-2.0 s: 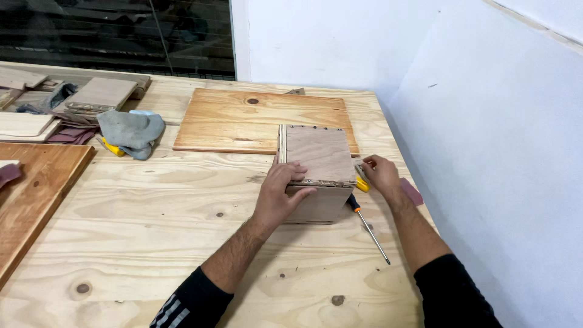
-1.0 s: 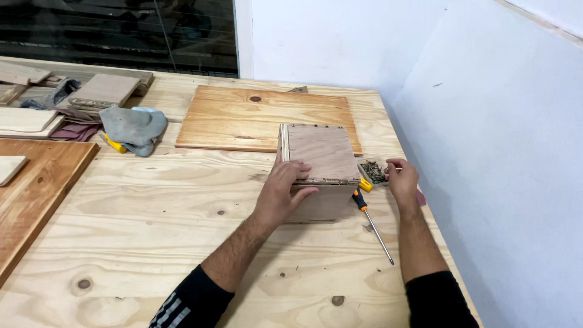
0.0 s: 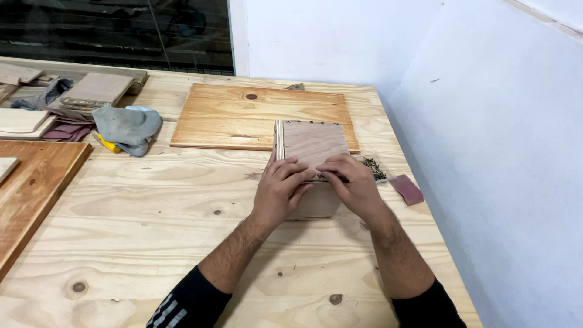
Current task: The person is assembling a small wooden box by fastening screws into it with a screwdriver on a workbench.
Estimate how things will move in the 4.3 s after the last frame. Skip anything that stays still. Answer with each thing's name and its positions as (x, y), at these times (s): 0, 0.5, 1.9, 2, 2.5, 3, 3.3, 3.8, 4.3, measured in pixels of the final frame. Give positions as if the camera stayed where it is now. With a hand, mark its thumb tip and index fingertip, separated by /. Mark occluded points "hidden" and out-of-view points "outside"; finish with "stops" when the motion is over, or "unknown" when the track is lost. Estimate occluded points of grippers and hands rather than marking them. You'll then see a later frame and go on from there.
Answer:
black and orange screwdriver: hidden hidden (394, 151) (421, 133) (367, 116) (360, 115) (354, 116) stops
right hand: (323, 170)/(318, 167) (317, 173)/(319, 169) (415, 117)/(444, 91) (461, 96)/(492, 67) (386, 70)/(411, 32) (375, 68)/(397, 29) (363, 65)/(379, 28) (359, 64)/(374, 28) (363, 63)/(378, 32)

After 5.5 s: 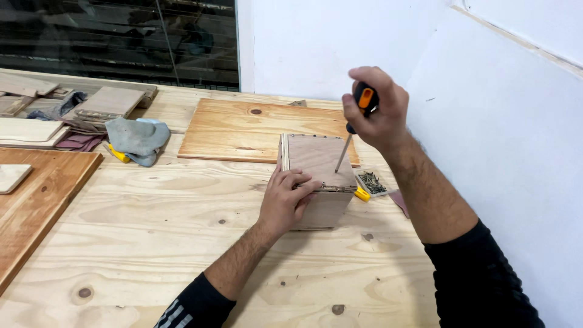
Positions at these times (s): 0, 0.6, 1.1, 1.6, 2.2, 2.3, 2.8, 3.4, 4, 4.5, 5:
right hand: (345, 94)/(353, 73) (369, 78)/(380, 57) (356, 75)/(364, 54) (359, 89)/(382, 64) (370, 82)/(383, 59) (381, 80)/(379, 51) (366, 73)/(366, 52) (365, 82)/(365, 59) (373, 86)/(357, 63) (375, 83)/(361, 50) (356, 93)/(360, 53)

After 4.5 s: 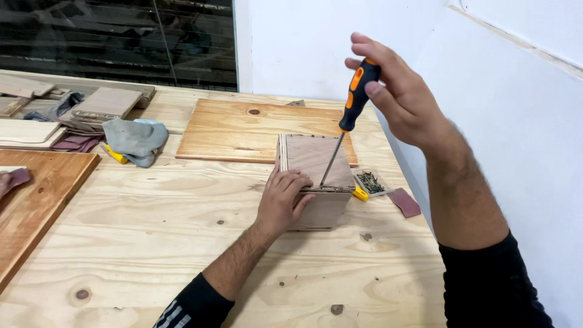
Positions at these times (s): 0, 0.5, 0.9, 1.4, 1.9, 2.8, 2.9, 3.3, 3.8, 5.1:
black and orange screwdriver: (345, 129) (347, 131) (345, 129) (346, 134) (343, 135) (347, 139) (348, 142) (361, 142) (392, 159) (364, 199)
right hand: (372, 83)/(358, 50) (353, 93)/(357, 54) (369, 96)/(359, 55) (348, 92)/(359, 68) (357, 92)/(349, 66) (379, 100)/(360, 81) (364, 101)/(366, 91) (383, 116)/(395, 84) (429, 161)/(438, 166) (372, 177)/(374, 177)

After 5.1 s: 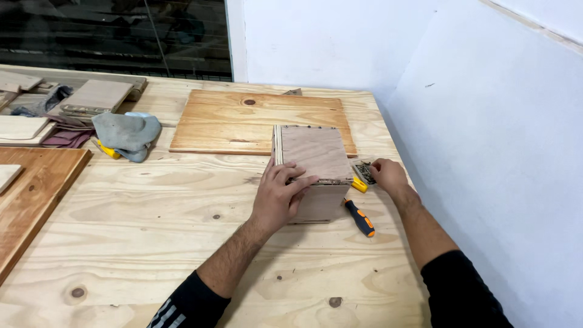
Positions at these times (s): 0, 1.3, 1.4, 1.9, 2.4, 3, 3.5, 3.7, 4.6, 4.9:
black and orange screwdriver: (353, 211) (353, 211) (353, 211) hidden hidden hidden hidden hidden (374, 176) (417, 147)
small dark screw: hidden (349, 170) (343, 175) (339, 171) (331, 177) (329, 178) (337, 177) stops
left hand: (309, 188)/(315, 180) (307, 189)/(314, 179) (307, 188)/(314, 179) (309, 187)/(315, 177) (308, 187)/(315, 178) (307, 188)/(314, 179) (335, 179)/(332, 177) stops
right hand: (371, 168)/(373, 168) (352, 168)/(347, 163) (348, 172)/(340, 168) (337, 173)/(339, 160) (330, 177)/(332, 174) (331, 179)/(333, 175) (336, 179)/(336, 175) (337, 179)/(337, 174) (386, 181)/(391, 166) (446, 102)/(436, 96)

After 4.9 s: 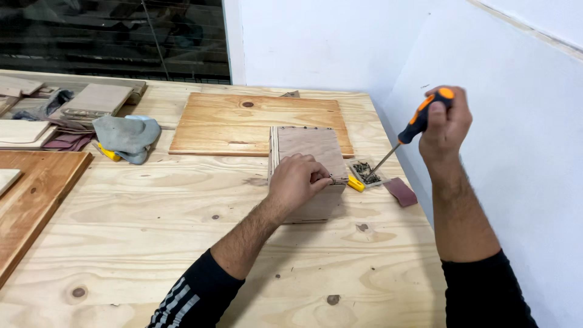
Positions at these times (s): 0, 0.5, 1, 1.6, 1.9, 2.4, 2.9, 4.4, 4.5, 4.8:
black and orange screwdriver: (402, 141) (372, 109) (364, 116) (355, 126) (359, 120) (356, 119) (354, 123) (360, 126) (364, 130) (358, 121)
left hand: (327, 180)/(326, 177) (329, 180)/(325, 178) (329, 179)/(326, 178) (327, 181)/(327, 179) (327, 180)/(327, 178) (333, 180)/(325, 178) (330, 180)/(327, 177) (386, 116)/(376, 119) (384, 125)/(377, 112) (387, 114)/(363, 121)
right hand: (434, 100)/(426, 95) (411, 45)/(406, 36) (387, 55)/(392, 41) (372, 90)/(385, 47) (392, 80)/(393, 36) (383, 73)/(384, 36) (381, 79)/(374, 46) (364, 81)/(391, 56) (363, 76)/(396, 58) (382, 86)/(368, 57)

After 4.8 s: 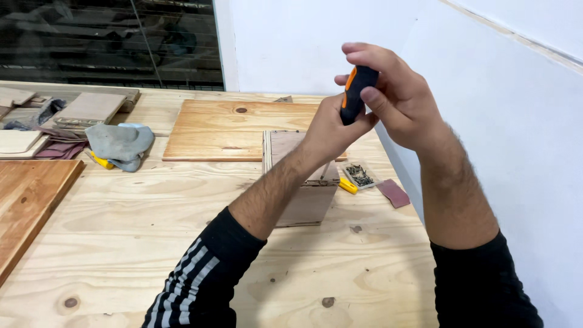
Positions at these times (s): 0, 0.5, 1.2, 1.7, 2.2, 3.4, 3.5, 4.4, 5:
black and orange screwdriver: (345, 121) (352, 132) (354, 131) (349, 123) (343, 123) (344, 125) (348, 129) stops
left hand: (373, 114)/(350, 122) (383, 125)/(363, 125) (383, 140)/(362, 115) (375, 132)/(358, 106) (362, 121)/(349, 132) (379, 127)/(357, 110) (373, 137)/(354, 110) (383, 133)/(361, 118) (370, 128)/(355, 134)
right hand: (365, 87)/(350, 60) (381, 95)/(367, 67) (350, 92)/(375, 77) (331, 83)/(359, 67) (331, 91)/(356, 63) (335, 80)/(350, 67) (329, 85)/(351, 71) (340, 86)/(359, 71) (332, 104)/(358, 84)

